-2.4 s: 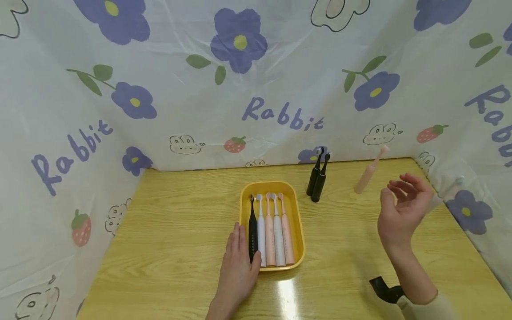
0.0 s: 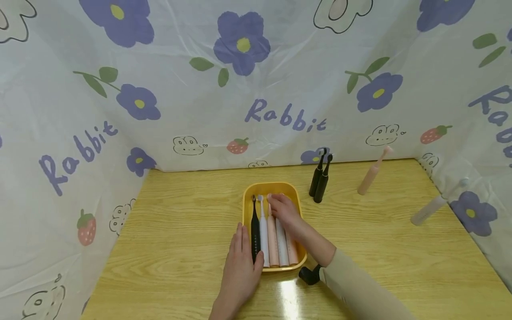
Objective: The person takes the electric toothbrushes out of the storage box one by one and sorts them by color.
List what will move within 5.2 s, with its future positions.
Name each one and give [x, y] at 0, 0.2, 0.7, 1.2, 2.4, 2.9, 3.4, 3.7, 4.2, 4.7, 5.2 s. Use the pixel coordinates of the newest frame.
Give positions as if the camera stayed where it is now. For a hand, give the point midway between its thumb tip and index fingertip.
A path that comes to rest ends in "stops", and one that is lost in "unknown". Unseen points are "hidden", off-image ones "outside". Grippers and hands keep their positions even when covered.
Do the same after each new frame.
pink electric toothbrush: [272, 232] [271, 231] [268, 232] [269, 230] [273, 219] [303, 200] [346, 196] [361, 190] [374, 188] [379, 187] [379, 183]
right hand: [262, 196] [261, 198] [254, 204] [254, 211] [262, 214] [290, 198] [331, 193] [345, 188] [361, 185] [368, 183] [367, 180]

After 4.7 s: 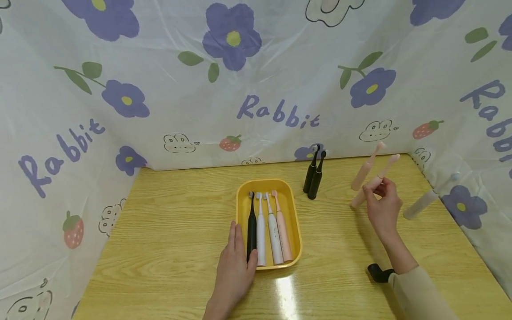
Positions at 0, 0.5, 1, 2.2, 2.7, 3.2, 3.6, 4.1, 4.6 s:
right hand: [362, 181] [361, 178] [360, 175] [369, 171] [349, 167] [282, 197] [263, 202] [252, 202] [250, 202]

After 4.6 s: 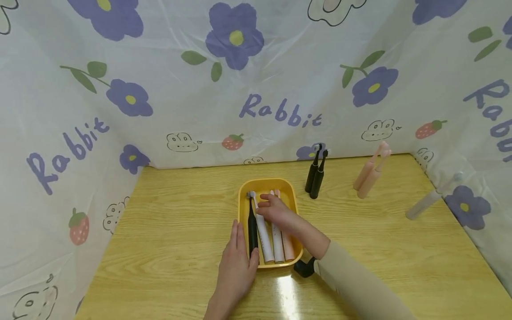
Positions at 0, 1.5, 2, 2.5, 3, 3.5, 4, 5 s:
white electric toothbrush with blue bristles: [262, 228] [266, 224] [271, 217] [290, 206] [333, 197] [381, 191] [390, 205] [444, 213]
right hand: [252, 201] [254, 217] [259, 207] [279, 195] [319, 191] [364, 186] [375, 198] [428, 205]

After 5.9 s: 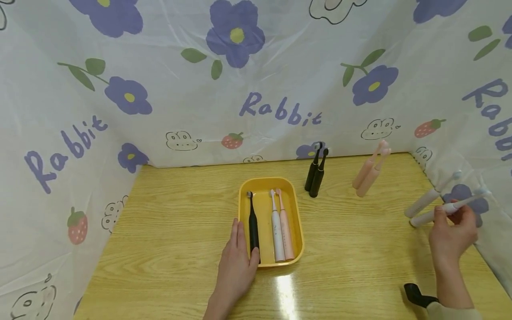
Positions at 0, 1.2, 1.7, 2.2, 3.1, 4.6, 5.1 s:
white electric toothbrush with blue bristles: [446, 210] [438, 205] stops
white electric toothbrush: [277, 227] [277, 227] [277, 227] [277, 227] [277, 227] [263, 229] [264, 229]
right hand: [434, 201] [425, 202] [453, 200] [465, 183] [281, 186] [251, 204] [248, 217]

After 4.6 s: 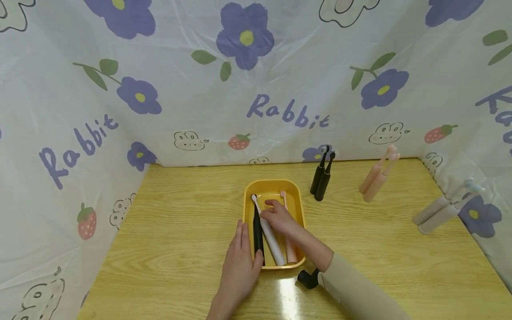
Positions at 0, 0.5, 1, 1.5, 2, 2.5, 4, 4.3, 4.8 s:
white electric toothbrush: [268, 231] [268, 231] [272, 226] [298, 203] [328, 207] [364, 212] [453, 222] stops
right hand: [256, 206] [253, 218] [260, 216] [289, 195] [319, 198] [354, 203] [446, 215] [447, 215] [452, 215]

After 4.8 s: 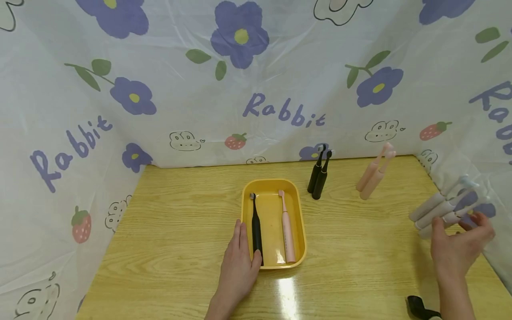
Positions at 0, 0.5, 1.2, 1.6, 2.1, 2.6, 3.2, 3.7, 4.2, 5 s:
black electric toothbrush: [256, 229] [256, 229] [256, 229] [256, 229] [256, 229] [254, 227] [261, 223] [276, 207] [313, 197] [336, 193]

